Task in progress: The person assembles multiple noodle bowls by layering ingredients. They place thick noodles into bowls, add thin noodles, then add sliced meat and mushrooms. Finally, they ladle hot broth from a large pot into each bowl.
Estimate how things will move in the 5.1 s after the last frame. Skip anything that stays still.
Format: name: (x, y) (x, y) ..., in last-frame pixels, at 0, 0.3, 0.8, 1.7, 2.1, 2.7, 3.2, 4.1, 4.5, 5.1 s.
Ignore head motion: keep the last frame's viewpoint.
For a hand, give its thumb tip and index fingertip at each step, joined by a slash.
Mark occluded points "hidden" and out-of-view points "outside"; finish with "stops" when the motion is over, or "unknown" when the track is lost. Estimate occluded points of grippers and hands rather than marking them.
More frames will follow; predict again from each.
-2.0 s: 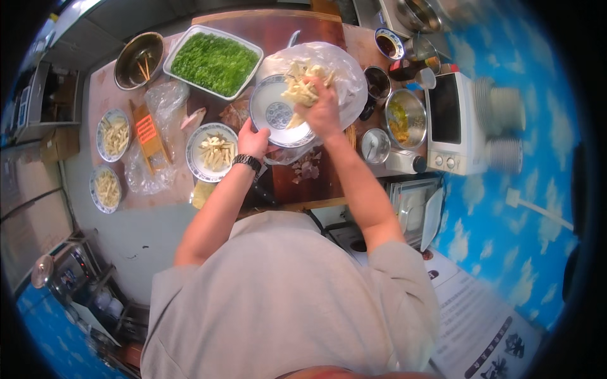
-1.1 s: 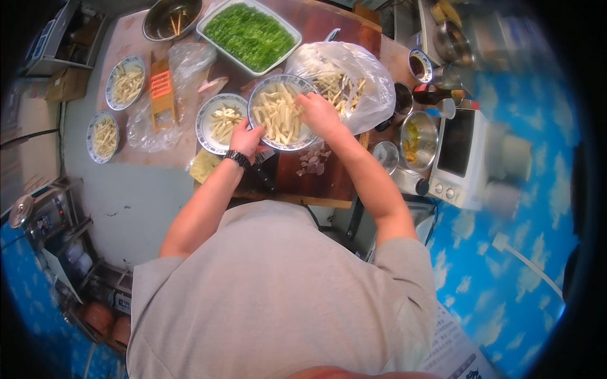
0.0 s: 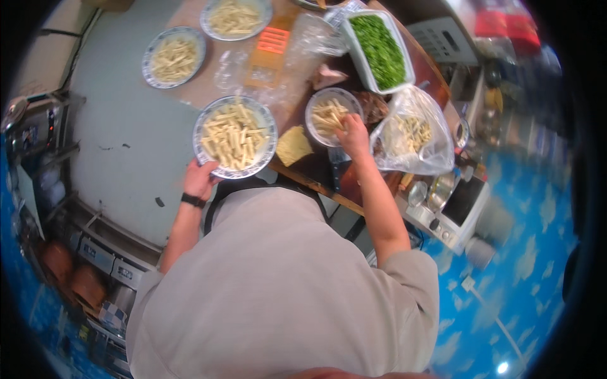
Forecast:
large blue-and-white bowl: (235, 136) (229, 129) (214, 116) (256, 105) (266, 115) (210, 110) outside hidden hidden hidden
handful of pale thick strips: (233, 135) (226, 129) (204, 116) (253, 106) (264, 116) (203, 108) outside hidden hidden hidden
glass refrigerator door: hidden hidden hidden hidden hidden hidden hidden (275, 367) (273, 373) (227, 370)
left hand: (214, 164)/(212, 151) (212, 153)/(211, 142) (200, 139)/(201, 126) (224, 116)/(230, 106) (237, 129)/(240, 118) (185, 132)/(187, 118) (182, 16)/(186, 10) (284, 90)/(282, 82) (330, 285)/(334, 280) (293, 353)/(300, 348)
right hand: (335, 131)/(342, 124) (344, 133)/(347, 127) (225, 104)/(225, 86) (290, 98)/(295, 93) (352, 123)/(354, 119) (246, 39)/(242, 30) (268, 98)/(268, 93) (291, 355)/(283, 360) (287, 357)/(284, 359) (205, 353)/(206, 350)

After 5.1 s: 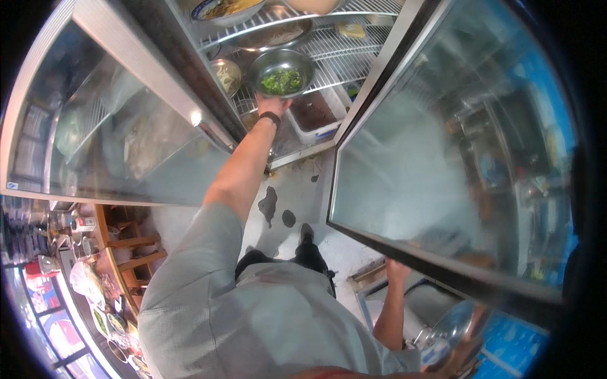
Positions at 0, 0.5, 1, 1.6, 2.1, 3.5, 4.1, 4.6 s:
glass refrigerator door: (441, 161) (450, 149) (452, 160) (308, 115) (249, 180) hidden hidden hidden
small metal bowl of chopped greens: (281, 74) (344, 42) (344, 42) hidden hidden hidden hidden hidden
steel bowl of white strips: (224, 78) (221, 78) (289, 115) (171, 278) (150, 294) (135, 338) (139, 337) (132, 340)
left hand: (281, 89)/(267, 87) (225, 89)/(232, 90) (286, 144)/(288, 134) (198, 293)/(192, 283) (180, 295)/(173, 296) (158, 336)/(160, 334) (164, 334)/(164, 330) (156, 333)/(153, 331)
right hand: (406, 251)/(403, 243) (405, 258)/(416, 249) (387, 258)/(395, 244) (254, 109)/(263, 96) (153, 286)/(142, 268) (113, 308)/(113, 307) (117, 291)/(116, 293) (160, 337)/(159, 340)

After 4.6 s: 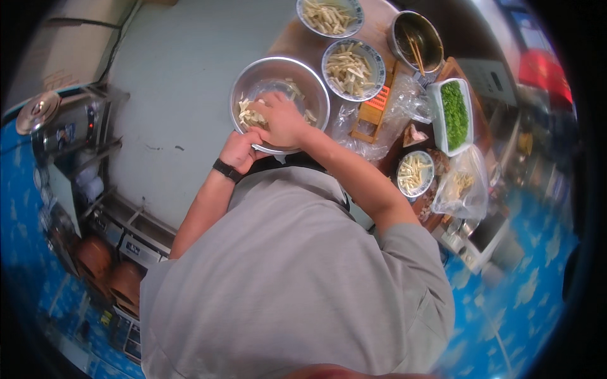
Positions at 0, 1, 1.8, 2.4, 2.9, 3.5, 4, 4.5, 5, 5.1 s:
steel bowl of white strips: (280, 103) (226, 120) (222, 102) (289, 41) (270, 46) (323, 73) (409, 200) (472, 197) stops
left hand: (263, 140)/(269, 129) (217, 156)/(217, 139) (211, 145)/(211, 126) (269, 79)/(277, 69) (246, 83)/(254, 72) (265, 88)/(271, 87) (361, 175)/(362, 171) (449, 176)/(448, 170) (453, 178)/(444, 173) (437, 216)/(431, 213)
right hand: (253, 129)/(250, 107) (290, 102)/(289, 92) (338, 5)/(336, 2) (278, 72)/(281, 56) (336, 12)/(334, 8) (333, 77)/(333, 70) (452, 186)/(450, 185) (433, 251)/(432, 244) (317, 337)/(310, 337) (329, 350)/(321, 349)

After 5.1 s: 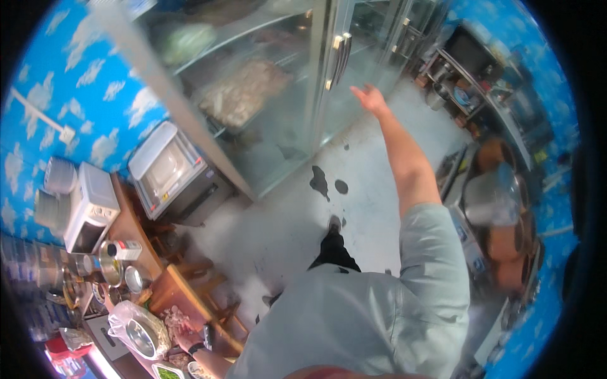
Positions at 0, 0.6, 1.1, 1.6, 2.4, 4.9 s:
glass refrigerator door: (365, 62) (405, 55) (452, 71) (441, 66) (421, 23) hidden
large steel basin of noodles: hidden (337, 14) (320, 24) (383, 55) (353, 189) (195, 172)
left hand: (173, 325)/(178, 321) (356, 84)/(351, 83) (306, 31)/(307, 35) (363, 87)/(360, 85) (365, 224)/(356, 224) unknown
right hand: (352, 90)/(364, 87) (394, 101)/(403, 93) (446, 120)/(455, 116) (449, 122)/(454, 115) (388, 20)/(390, 20) unknown

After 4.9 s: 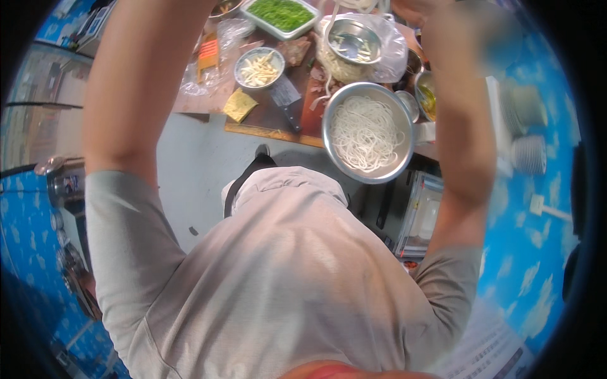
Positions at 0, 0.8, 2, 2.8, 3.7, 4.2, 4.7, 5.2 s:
bunch of white noodles: (356, 8) (269, 36) (270, 76) (264, 77) stops
bunch of white noodles: hidden hidden hidden (427, 143) (524, 212) (382, 36) (148, 15) (137, 28)
left hand: outside (253, 56)/(262, 55) (265, 86)/(265, 70) (348, 110)/(353, 90) (462, 113)/(461, 109) outside outside (158, 21)/(163, 15)
right hand: outside (263, 20)/(257, 26) (375, 149)/(377, 147) (415, 132)/(415, 128) (529, 124)/(521, 114) unknown

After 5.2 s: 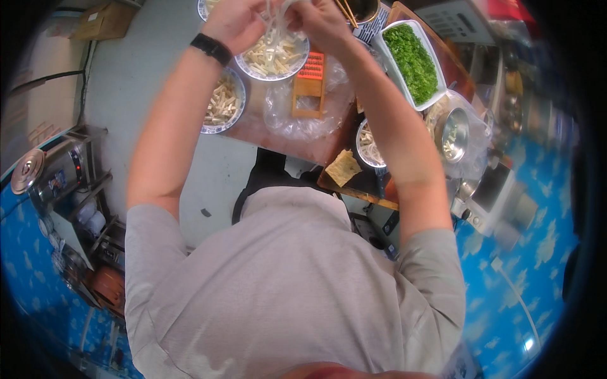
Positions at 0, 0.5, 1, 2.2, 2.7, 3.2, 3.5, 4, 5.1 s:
bunch of white noodles: (275, 28) (274, 50) (276, 48) (271, 50) stops
bunch of white noodles: hidden hidden (411, 195) (479, 274) (481, 270) (495, 281) (487, 215) outside (212, 6)
left hand: outside (263, 45)/(266, 35) (283, 69)/(291, 56) (470, 269)/(473, 255) (472, 272)/(478, 258) (505, 268)/(502, 268) (531, 239)/(529, 236) outside (194, 27)/(192, 23)
right hand: outside/(274, 4) (371, 94)/(370, 83) (412, 206)/(412, 204) (497, 294)/(496, 284) (513, 294)/(510, 287) (517, 315)/(521, 309) (507, 240)/(509, 238) outside (431, 185)/(433, 183)

